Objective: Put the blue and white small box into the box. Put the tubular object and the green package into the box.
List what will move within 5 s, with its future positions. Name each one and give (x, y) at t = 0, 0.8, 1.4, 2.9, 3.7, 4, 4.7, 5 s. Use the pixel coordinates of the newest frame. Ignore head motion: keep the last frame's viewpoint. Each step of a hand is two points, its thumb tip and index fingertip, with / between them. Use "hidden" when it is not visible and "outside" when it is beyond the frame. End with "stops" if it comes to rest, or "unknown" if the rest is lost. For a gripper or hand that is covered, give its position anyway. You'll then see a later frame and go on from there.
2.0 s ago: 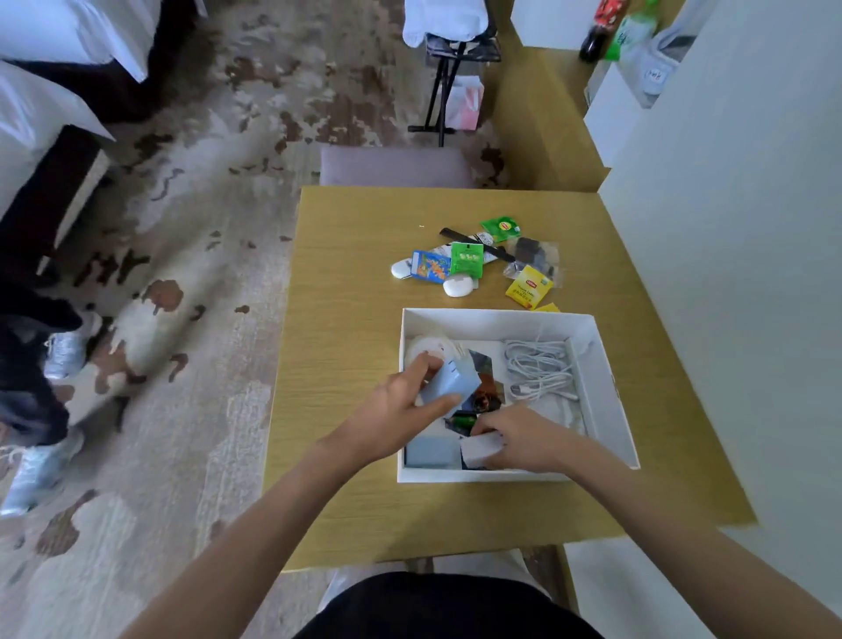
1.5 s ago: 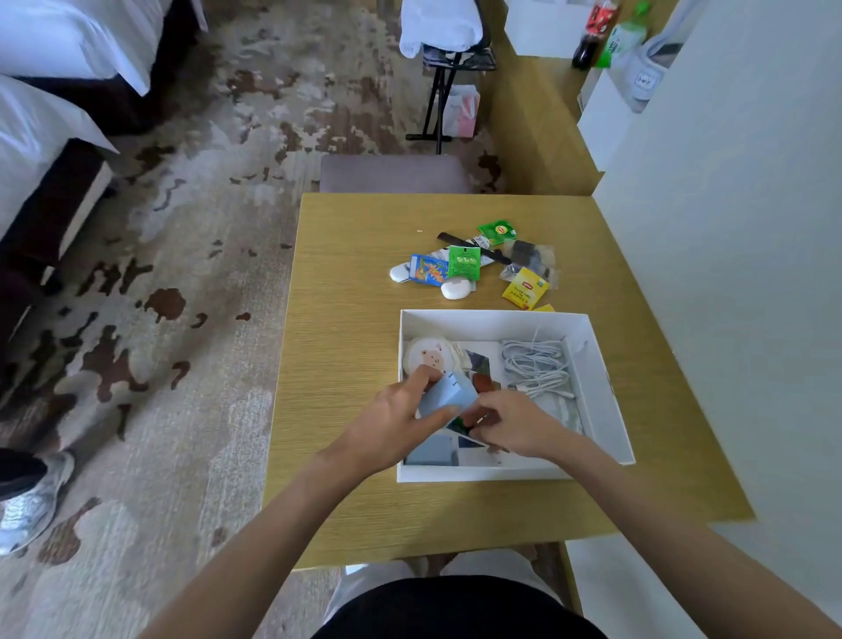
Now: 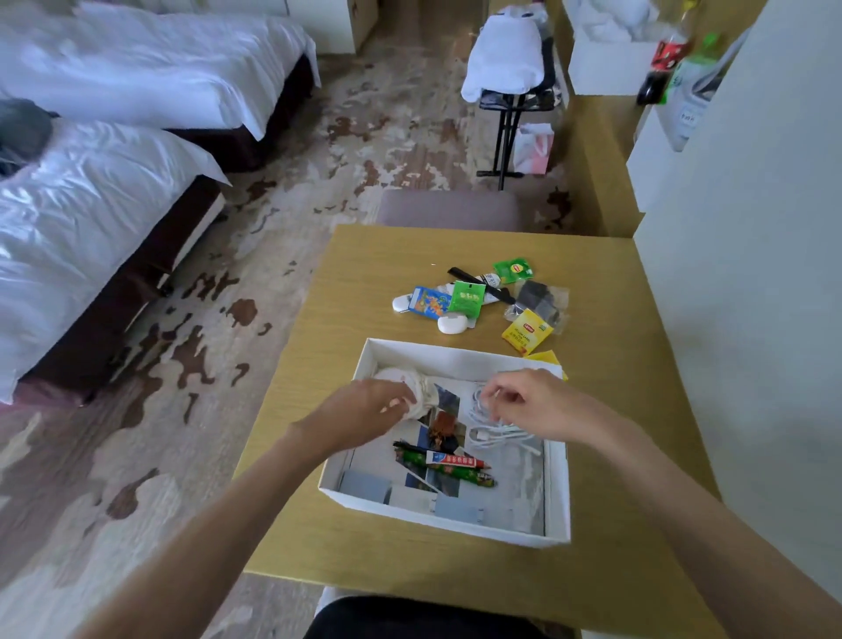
white oval case: (451, 323) (444, 321) (468, 317) (400, 435) (400, 435) (400, 435) hidden hidden
blue and white snack packet: (430, 303) (430, 303) (434, 311) (391, 388) (411, 391) (407, 396) (422, 413) (422, 413)
green sachet: (467, 299) (467, 299) (467, 299) (467, 299) (467, 299) (467, 299) (467, 299) (455, 339)
left hand: (404, 401)/(413, 398) (395, 317)/(397, 308) (433, 309)/(423, 292) (372, 392)/(377, 380) (365, 372)/(383, 355) (363, 363)/(377, 341) (394, 305)/(401, 306) (418, 309)/(419, 293)
right hand: (486, 400)/(483, 408) (442, 327)/(440, 316) (457, 330)/(468, 319) (438, 411)/(441, 381) (430, 384)/(442, 389) (455, 371)/(466, 370) (465, 332)/(474, 334) (456, 352)/(472, 335)

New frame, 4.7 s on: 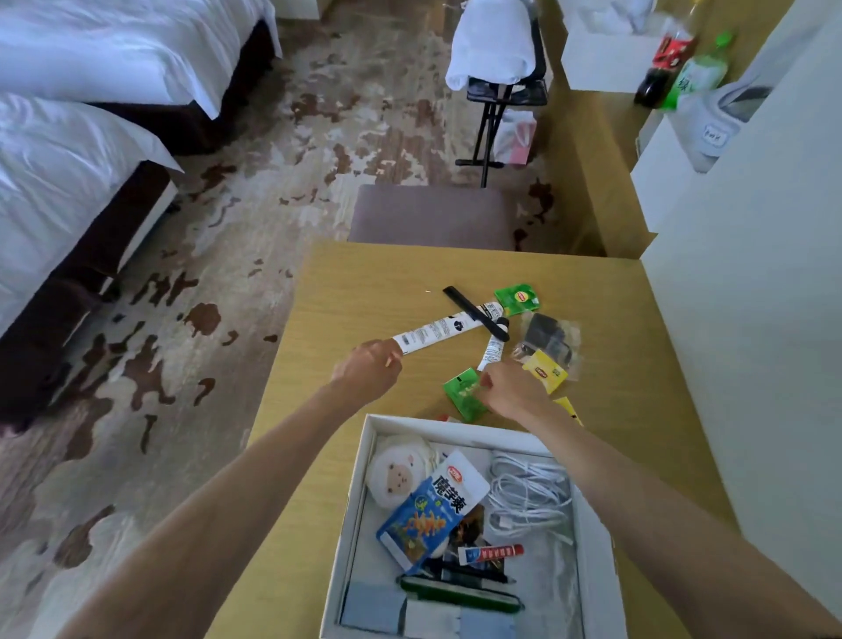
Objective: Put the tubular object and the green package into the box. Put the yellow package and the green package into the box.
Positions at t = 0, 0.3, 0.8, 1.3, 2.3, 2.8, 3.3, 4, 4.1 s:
long white printed package: (445, 328) (451, 325) (442, 338) (383, 357) (473, 569) (483, 601) (461, 576) stops
green sachet: (463, 393) (460, 388) (504, 377) (531, 389) (558, 601) (538, 612) (564, 638) stops
left hand: (392, 357)/(398, 355) (416, 353)/(416, 332) (414, 368)/(406, 344) (323, 396)/(327, 372) (413, 573)/(437, 550) (424, 602)/(451, 576) (443, 546)/(461, 549) (475, 381)/(483, 384) (482, 379)/(489, 383)
right hand: (475, 387)/(484, 386) (462, 404)/(478, 380) (497, 380)/(509, 386) (521, 388)/(522, 394) (572, 582)/(563, 567) (566, 592)/(541, 584) (571, 483)/(555, 477) (572, 419)/(567, 406) (567, 433)/(564, 410)

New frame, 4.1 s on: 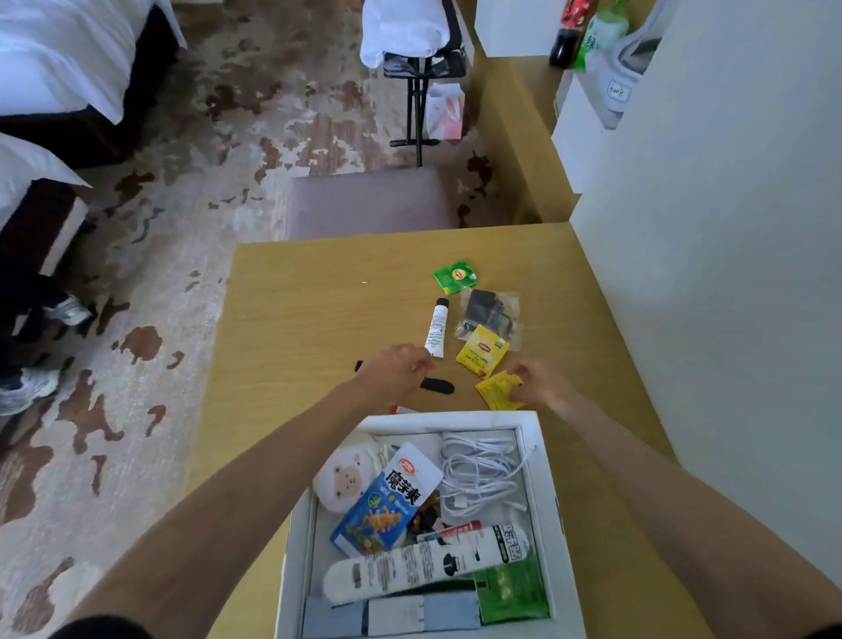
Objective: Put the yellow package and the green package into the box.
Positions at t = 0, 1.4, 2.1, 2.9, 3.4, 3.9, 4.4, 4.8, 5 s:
long white printed package: (426, 563) (426, 563) (468, 536) (425, 578) stops
yellow tea bag: (483, 350) (496, 418) (517, 513) (484, 537) (495, 535) (511, 560) (524, 573) stops
yellow tea bag: (499, 390) (516, 436) (524, 532) (488, 545) (499, 541) (515, 566) (526, 577) stops
left hand: (422, 363)/(431, 367) (469, 423)/(489, 413) (450, 576)/(451, 528) (424, 607)/(442, 578) (420, 590)/(440, 580) (416, 582)/(433, 582) (391, 371)/(407, 371) (420, 339)/(413, 333) (446, 335)/(421, 322)
right hand: (513, 402)/(508, 380) (510, 423)/(514, 385) (517, 516)/(508, 498) (479, 539)/(460, 517) (483, 541)/(477, 514) (516, 541)/(495, 542) (486, 398)/(472, 386) (477, 322)/(470, 323) (470, 286)/(463, 285)

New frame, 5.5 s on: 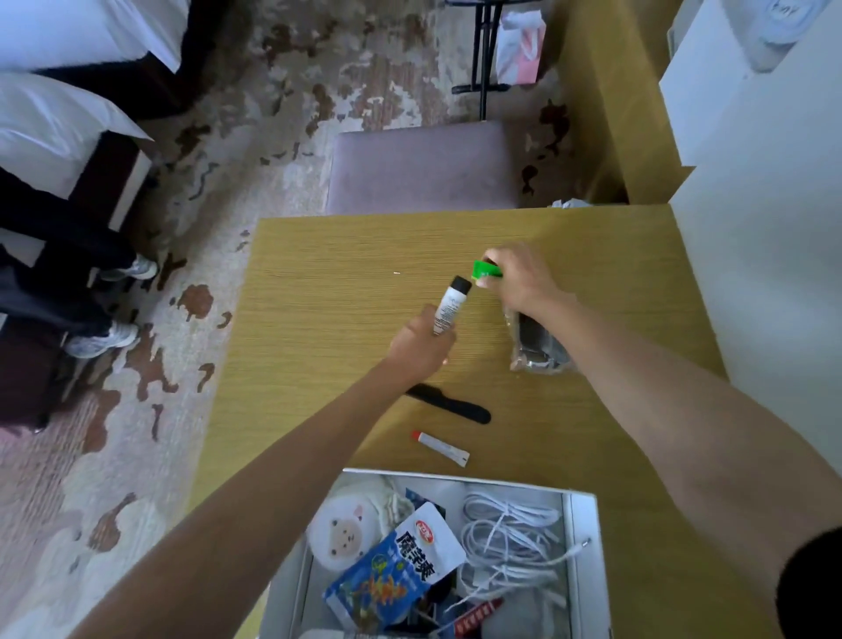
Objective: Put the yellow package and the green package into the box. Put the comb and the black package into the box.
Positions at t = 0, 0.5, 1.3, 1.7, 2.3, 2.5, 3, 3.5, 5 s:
blue and white snack packet: (395, 569) (395, 569) (395, 569) (395, 569) (395, 569) (395, 569) (392, 593) (420, 602) (420, 602)
green Lipton tea bag: (487, 270) (535, 466) (508, 625) outside outside stops
white tube with black cap: (450, 307) (416, 503) outside outside outside (419, 636) outside stops
black comb: (442, 401) (442, 401) (442, 401) (442, 401) (442, 401) (442, 401) (442, 401) (442, 401) (327, 581)
black adapter in clear bag: (538, 343) (538, 343) (538, 343) (538, 343) (538, 343) (538, 343) (538, 343) (538, 343) (503, 574)
left hand: (452, 330)/(446, 328) (418, 540)/(418, 546) outside outside outside outside/(427, 615) (383, 559)/(398, 551) (408, 401)/(423, 398) (333, 557)/(345, 555)
right hand: (477, 281)/(486, 270) (529, 480)/(520, 463) (522, 635)/(491, 584) outside outside/(518, 638) (455, 637)/(449, 638) (488, 599)/(470, 594) (546, 373)/(540, 371) (483, 633)/(490, 505)

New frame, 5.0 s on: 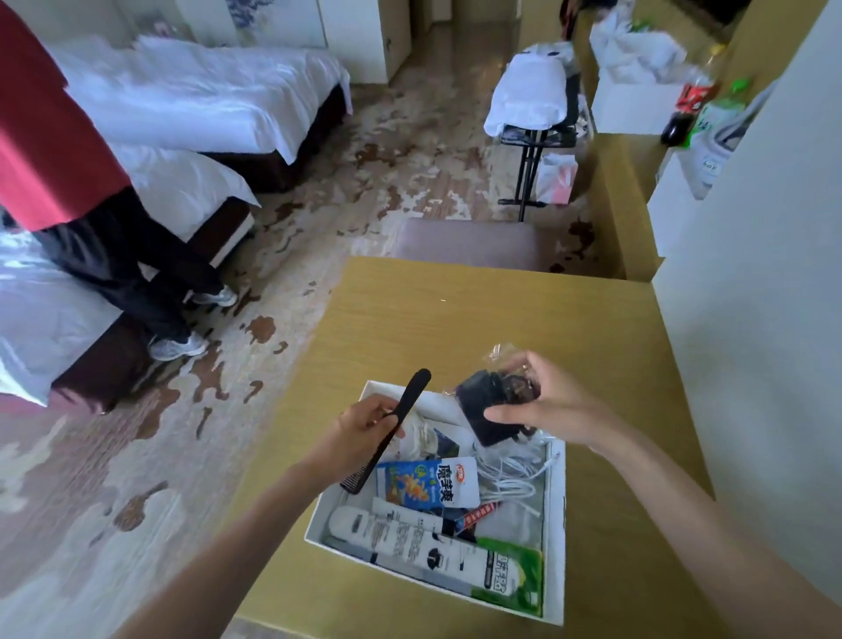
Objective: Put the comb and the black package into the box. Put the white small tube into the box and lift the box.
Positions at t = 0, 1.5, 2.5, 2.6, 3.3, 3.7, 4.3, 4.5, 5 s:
white cardboard box: (445, 501) (445, 501) (445, 501) (445, 501) (444, 494) (446, 495) (448, 486) (447, 479) (446, 478)
black comb: (387, 431) (433, 488) (419, 501) stops
black adapter in clear bag: (497, 398) (398, 436) stops
small toothpaste tube with red cap: hidden hidden hidden hidden (461, 396) (463, 361) (463, 361) (450, 329) (462, 311)
left hand: (392, 418)/(401, 416) (404, 477)/(416, 475) (410, 388)/(414, 386) (416, 389)/(415, 386) (418, 390)/(417, 394) (418, 390)/(417, 392) (410, 384)/(410, 388) (410, 382)/(409, 386) (416, 377)/(416, 378)
right hand: (483, 419)/(494, 373) (453, 504)/(444, 480) (494, 384)/(493, 384) (492, 382)/(491, 382) (471, 405)/(477, 404) (500, 366)/(499, 374) (468, 363)/(470, 359) (466, 353)/(467, 341) (476, 337)/(479, 338)

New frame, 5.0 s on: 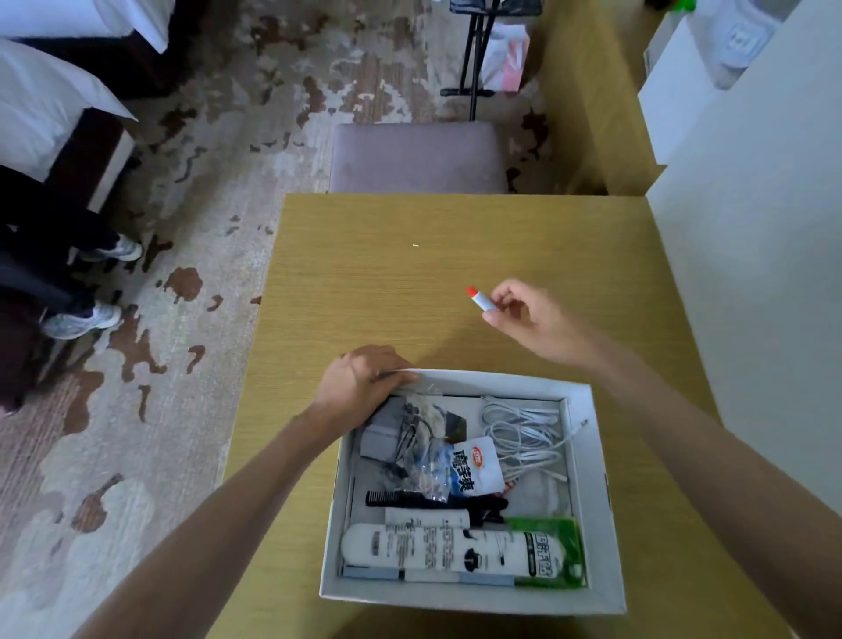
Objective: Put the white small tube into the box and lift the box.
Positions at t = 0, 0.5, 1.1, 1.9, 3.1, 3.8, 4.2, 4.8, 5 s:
white cardboard box: (471, 490) (467, 446) (471, 453) (458, 454) outside outside outside outside outside
blue and white snack packet: (463, 469) (461, 433) (464, 433) (459, 430) outside outside outside outside outside
long white printed package: (453, 551) (453, 505) (454, 499) (444, 492) outside outside outside outside outside
green Lipton tea bag: (555, 547) (553, 499) (554, 492) (550, 483) (63, 568) outside outside outside outside
white tube with black cap: (433, 518) (434, 476) (433, 471) hidden hidden hidden hidden hidden hidden
black comb: (437, 501) (437, 462) (433, 459) (425, 458) outside outside outside outside outside
black adapter in clear bag: (401, 440) (403, 407) (405, 414) (392, 415) outside outside outside outside outside
small toothpaste tube with red cap: (483, 300) (477, 419) (503, 503) (464, 522) outside outside outside outside outside
left hand: (414, 373)/(412, 371) (414, 345)/(410, 345) (354, 441)/(342, 403) (347, 454)/(351, 424) outside outside outside outside outside
right hand: (484, 313)/(487, 313) (476, 403)/(474, 399) (516, 444)/(507, 436) (576, 455)/(575, 480) (7, 538)/(23, 554) outside outside outside outside

